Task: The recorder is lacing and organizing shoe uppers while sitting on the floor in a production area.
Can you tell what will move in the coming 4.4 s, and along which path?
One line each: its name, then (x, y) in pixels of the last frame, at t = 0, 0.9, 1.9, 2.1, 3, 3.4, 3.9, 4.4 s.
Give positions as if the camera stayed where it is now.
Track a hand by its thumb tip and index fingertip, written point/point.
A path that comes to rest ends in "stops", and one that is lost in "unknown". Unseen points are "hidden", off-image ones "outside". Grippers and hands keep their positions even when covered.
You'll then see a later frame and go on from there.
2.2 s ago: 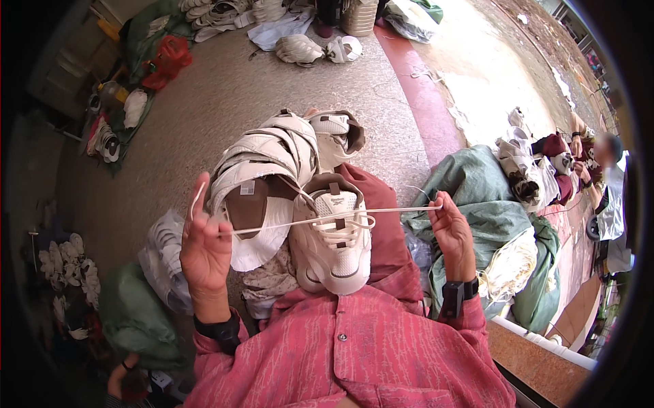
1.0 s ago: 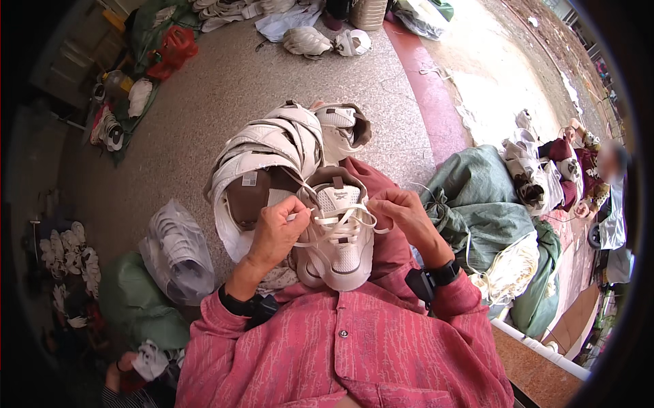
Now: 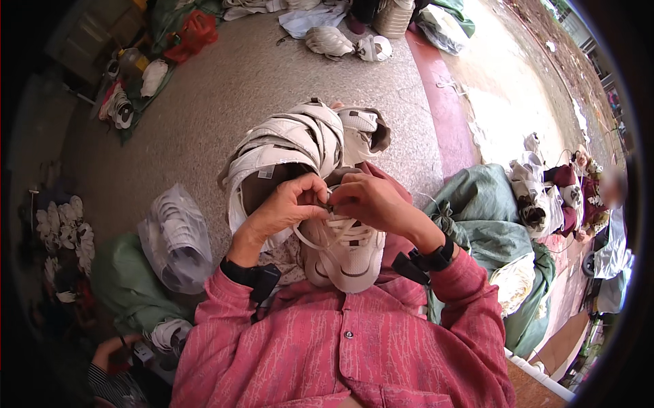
white shoelace: (342, 231) (369, 216) (379, 224) (375, 219) (370, 212) (363, 216) stops
left hand: (328, 216)/(326, 200) (351, 223)/(347, 210) (378, 199)/(383, 193) (378, 192)/(378, 187) (345, 179)/(349, 161) (337, 194)/(348, 177) (358, 200)/(356, 197) (362, 197)/(371, 189)
right hand: (340, 211)/(338, 204) (385, 178)/(391, 179) (395, 208)/(389, 182) (392, 210)/(389, 171) (390, 180)/(382, 179) (394, 209)/(392, 195) (392, 213)/(396, 205) (392, 211)/(394, 203)

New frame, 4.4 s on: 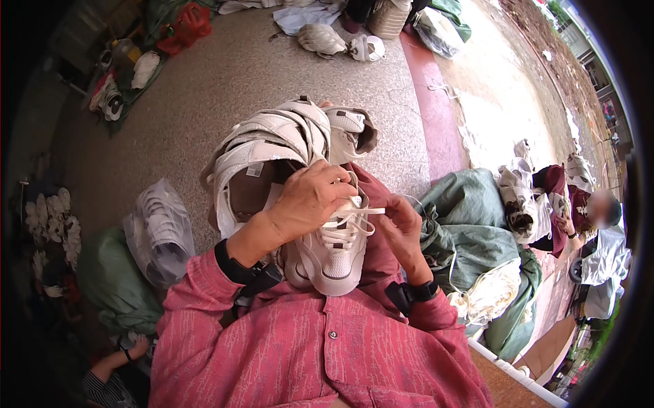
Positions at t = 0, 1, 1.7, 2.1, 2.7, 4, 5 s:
white shoe upper with brown lining: (338, 235) (336, 235) (315, 253) (303, 249) (235, 244) (209, 204) (231, 211)
white shoelace: (348, 219) (344, 219) (332, 245) (285, 233) hidden hidden hidden
stack of nested white shoe uppers: (274, 141) (274, 141) (268, 155) (263, 163) (250, 169) (246, 156) (266, 150)
white shoe upper with brown lining: hidden hidden hidden hidden (307, 240) (310, 245) (325, 239)
left hand: (344, 198)/(353, 191) (322, 217)/(320, 208) (241, 185)/(230, 151) (281, 212)/(230, 167) (219, 220)/(234, 181) (275, 206)/(282, 181) (304, 218)/(294, 216)
right hand: (375, 214)/(377, 205) (376, 195)/(362, 187) (369, 228)/(347, 196) (297, 191)/(320, 171) (302, 220)/(312, 180) (302, 230)/(286, 211) (341, 180)/(336, 169)

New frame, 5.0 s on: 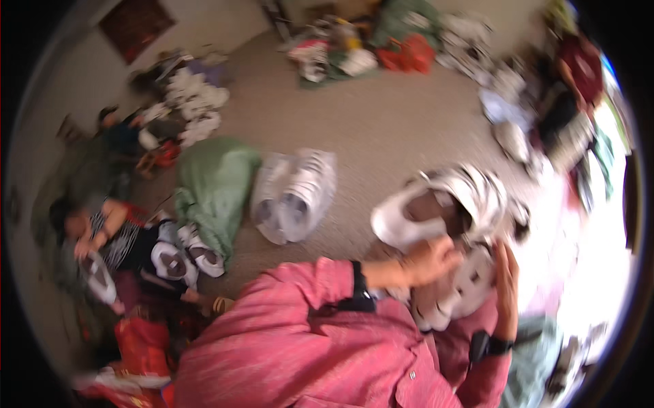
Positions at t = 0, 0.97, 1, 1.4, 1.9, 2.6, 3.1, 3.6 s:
left hand: (458, 257)/(448, 252) (472, 259)/(485, 234) (474, 260)/(490, 236) (458, 247)/(475, 235) (468, 291)/(492, 259) (468, 286)/(490, 259) unknown
right hand: (498, 247)/(494, 239) (479, 236)/(475, 230) (483, 237)/(478, 232) (522, 342)/(516, 338) (498, 402)/(499, 403) outside outside (488, 400)/(482, 402)

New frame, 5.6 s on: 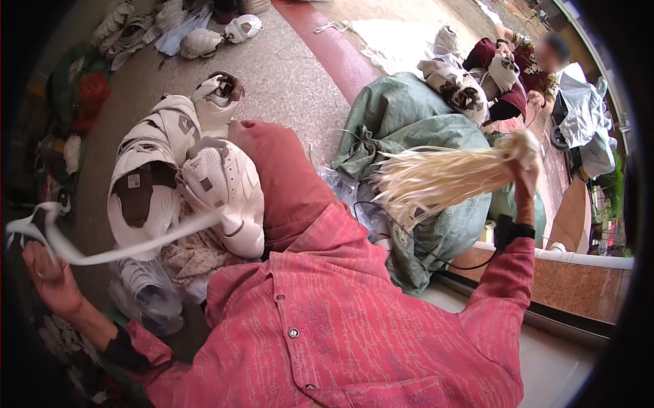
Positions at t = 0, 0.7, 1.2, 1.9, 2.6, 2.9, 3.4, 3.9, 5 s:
bundle of white shoelaces: (460, 171) (466, 182) (404, 269) stops
white shoelace: (112, 255) (159, 216) (207, 239) (192, 218) (264, 183) (251, 196) (244, 220) stops
left hand: (30, 251)/(36, 259) (158, 213)/(168, 219) (201, 251)/(215, 253) (96, 271)/(97, 272) (153, 266)/(154, 251) (229, 210)/(221, 201) (190, 196)/(189, 197) (210, 216)/(207, 205) (220, 207)/(213, 199)
right hand: (511, 156)/(518, 143) (454, 187)/(455, 169) (227, 250)/(208, 233) (413, 111)/(401, 113) (459, 106)/(451, 94) (285, 171)/(285, 175) (262, 183)/(262, 186) (248, 195)/(246, 190) (242, 197)/(238, 192)

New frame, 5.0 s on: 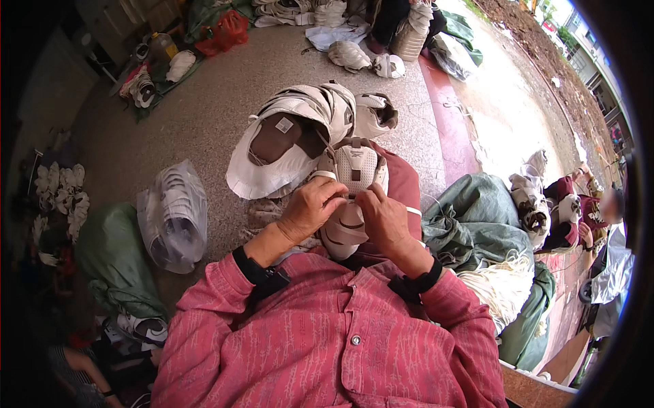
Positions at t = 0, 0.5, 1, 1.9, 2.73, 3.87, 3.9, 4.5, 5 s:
white shoelace: (349, 224) (348, 225) (330, 200) (351, 199) (350, 197) (360, 206) (360, 205) stops
left hand: (343, 201)/(343, 191) (333, 200)/(333, 196) (194, 202)/(193, 198) (193, 175)/(194, 159) (126, 199)/(127, 187) (357, 206)/(363, 192) (358, 206)/(363, 193) (363, 196)/(365, 193) (363, 197)/(365, 192)
right hand: (362, 205)/(362, 199) (367, 207)/(366, 197) (435, 218)/(434, 212) (554, 295)/(560, 283) (487, 221)/(485, 217) (367, 210)/(365, 213) (367, 210)/(365, 213) (371, 209)/(376, 189) (371, 209)/(376, 193)

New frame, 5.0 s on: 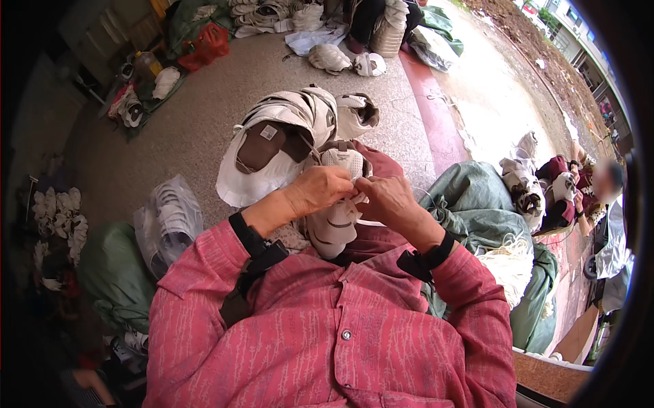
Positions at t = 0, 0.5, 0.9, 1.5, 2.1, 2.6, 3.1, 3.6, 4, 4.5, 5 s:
white shoelace: (353, 204) (353, 203) (337, 200) (333, 200) (335, 197) (338, 201) (341, 204) (354, 189) (338, 203) (334, 195) (347, 189)
left hand: (349, 196)/(351, 191) (353, 198)/(355, 194) (330, 157)/(336, 153) (322, 209)/(322, 211) (329, 197)/(324, 198) (323, 200)/(327, 180) (323, 203)/(322, 188) (330, 197)/(331, 177) (332, 157)/(338, 146) (330, 155)/(336, 161) (340, 202)/(336, 183)
right hand: (359, 207)/(362, 191) (359, 202)/(365, 191) (363, 209)/(362, 196) (345, 187)/(345, 186) (345, 188)/(344, 181) (341, 191)/(336, 188) (335, 197)/(328, 195) (384, 128)/(381, 129) (346, 147)/(345, 145) (333, 153)/(337, 148) (346, 145)/(348, 151)

